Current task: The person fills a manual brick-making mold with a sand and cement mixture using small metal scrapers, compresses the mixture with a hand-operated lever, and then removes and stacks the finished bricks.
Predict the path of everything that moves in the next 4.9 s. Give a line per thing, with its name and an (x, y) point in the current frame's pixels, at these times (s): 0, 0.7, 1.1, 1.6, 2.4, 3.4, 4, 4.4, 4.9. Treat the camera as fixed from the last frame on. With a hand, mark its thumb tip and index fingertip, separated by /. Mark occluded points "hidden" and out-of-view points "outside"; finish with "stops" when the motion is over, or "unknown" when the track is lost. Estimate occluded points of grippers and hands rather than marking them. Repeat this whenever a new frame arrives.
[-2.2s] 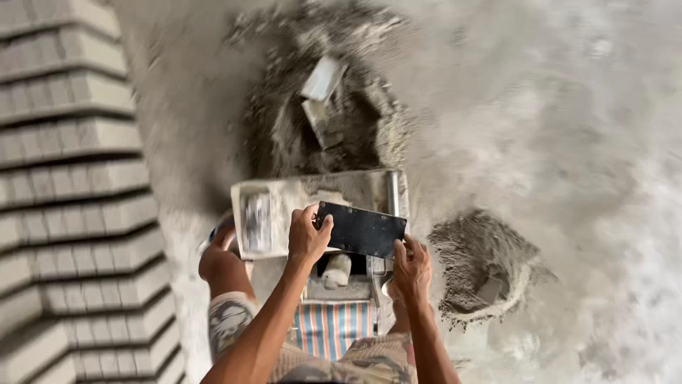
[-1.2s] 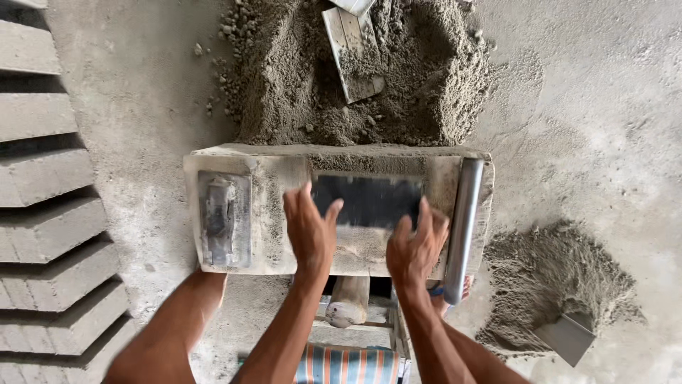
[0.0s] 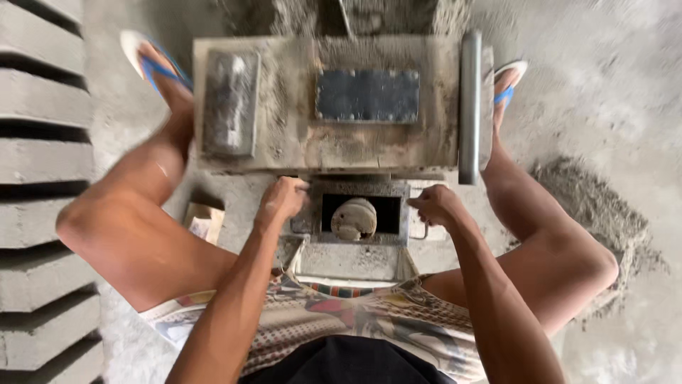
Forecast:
metal brick mold with handles: (360, 213) (361, 234) (369, 153) (371, 107) stops
small metal scraper: (360, 18) (360, 18) (360, 18) (360, 18) outside outside (314, 18) (328, 12) outside
small metal scraper: outside outside outside outside outside outside outside (385, 8) outside
left hand: (306, 204)/(307, 209) (289, 213)/(290, 229) (253, 108)/(268, 136) (271, 16)/(268, 40) outside outside (305, 36)/(303, 43) (327, 38)/(322, 42) outside
right hand: (414, 216)/(416, 218) (428, 224)/(436, 233) (481, 117)/(463, 127) (475, 31)/(470, 42) outside outside (386, 8)/(394, 22) (382, 24)/(380, 40) outside

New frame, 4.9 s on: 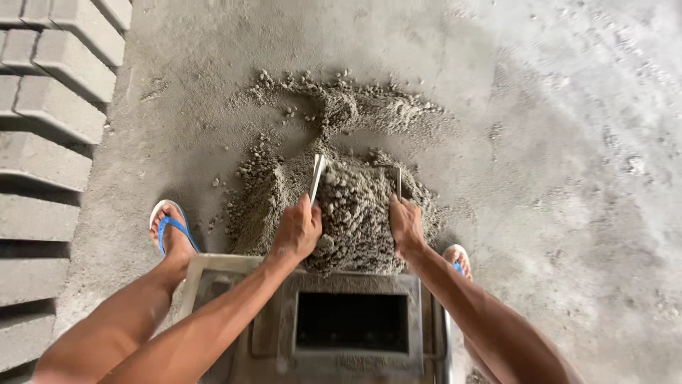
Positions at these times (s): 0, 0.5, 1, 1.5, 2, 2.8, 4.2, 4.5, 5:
small metal scraper: (317, 178) (328, 221) (351, 212) (360, 302) (320, 198) (317, 255) (327, 259) (324, 273) (371, 305)
small metal scraper: (397, 182) (429, 226) (391, 250) (362, 337) (379, 245) (348, 298) (361, 297) (392, 276) (356, 333)
left hand: (316, 212)/(315, 215) (319, 272)/(317, 258) (331, 256)/(330, 246) (321, 321)/(338, 315) (313, 218)/(308, 209) (298, 325)/(295, 291) (316, 336)/(309, 307) (331, 360)/(316, 330) (331, 332)/(366, 323)
right hand: (395, 208)/(392, 212) (424, 257)/(409, 274) (418, 301)/(408, 301) (403, 360)/(397, 366) (391, 239)/(396, 247) (383, 326)/(357, 316) (410, 334)/(386, 322) (420, 359)/(412, 338) (407, 359)/(392, 356)

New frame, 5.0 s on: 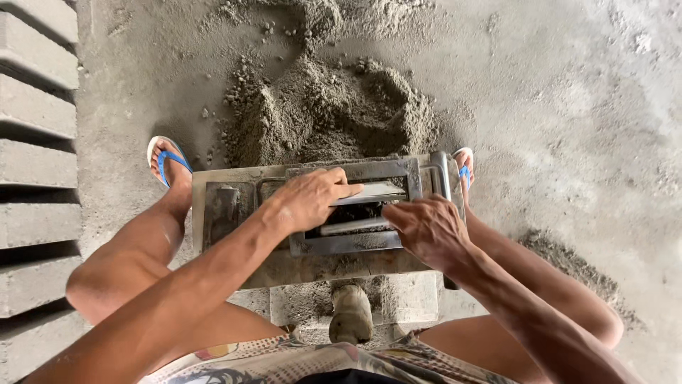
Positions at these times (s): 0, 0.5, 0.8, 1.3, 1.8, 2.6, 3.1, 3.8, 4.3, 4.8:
small metal scraper: (368, 193) (245, 188) (308, 115) (325, 124) stops
small metal scraper: (357, 225) (466, 187) (394, 108) (343, 105) stops
wooden tamper block with handle: hidden hidden hidden hidden (172, 351) outside (356, 199) (369, 194) (353, 203) (343, 192)
steel rod: (444, 213) (444, 213) (444, 213) (444, 213) (444, 213) (444, 213) (443, 219) (481, 199) (403, 256) (383, 250)
left hand: (327, 202)/(361, 192) (249, 198)/(241, 200) (313, 107)/(303, 106) (237, 139)/(234, 145) (151, 310)/(144, 296) (35, 292)/(14, 264) (379, 218)/(364, 183) (398, 220)/(388, 187) (336, 231)/(323, 168) (325, 235)/(319, 173)
right hand: (403, 220)/(390, 223) (457, 197)/(454, 210) (400, 104)/(407, 112) (334, 126)/(327, 125) (114, 304)/(106, 295) (96, 228)/(131, 245) (441, 192)/(457, 187) (480, 178)/(473, 189) (386, 214)/(386, 229) (377, 215)/(370, 236)

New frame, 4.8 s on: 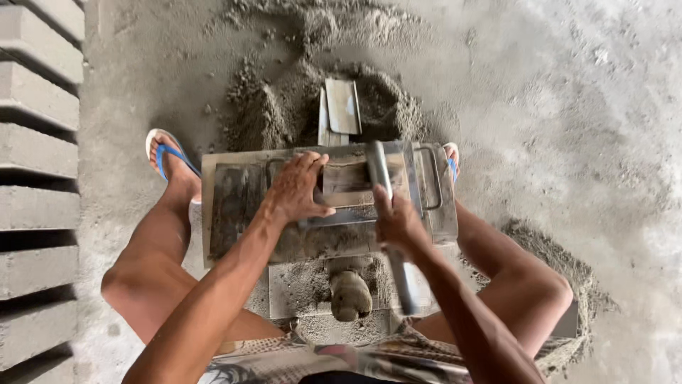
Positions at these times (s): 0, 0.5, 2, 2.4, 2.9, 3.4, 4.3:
wooden tamper block with handle: (352, 180) (354, 192) (349, 188) (353, 194) (350, 197) (355, 184) (350, 178)
steel rod: (391, 227) (397, 238) (396, 230) (384, 246) (390, 247) (408, 256) (424, 199)
left hand: (333, 224)/(327, 168) (332, 225)/(326, 170) (326, 225)/(320, 171) (327, 227)/(319, 174) (332, 227)/(321, 172) (335, 225)/(321, 170) (352, 197)/(347, 165)
right hand: (384, 197)/(377, 219) (385, 195)/(376, 219) (384, 195)/(372, 223) (371, 209)/(364, 234) (382, 205)/(369, 236) (404, 236)/(383, 253) (381, 185)/(370, 160)

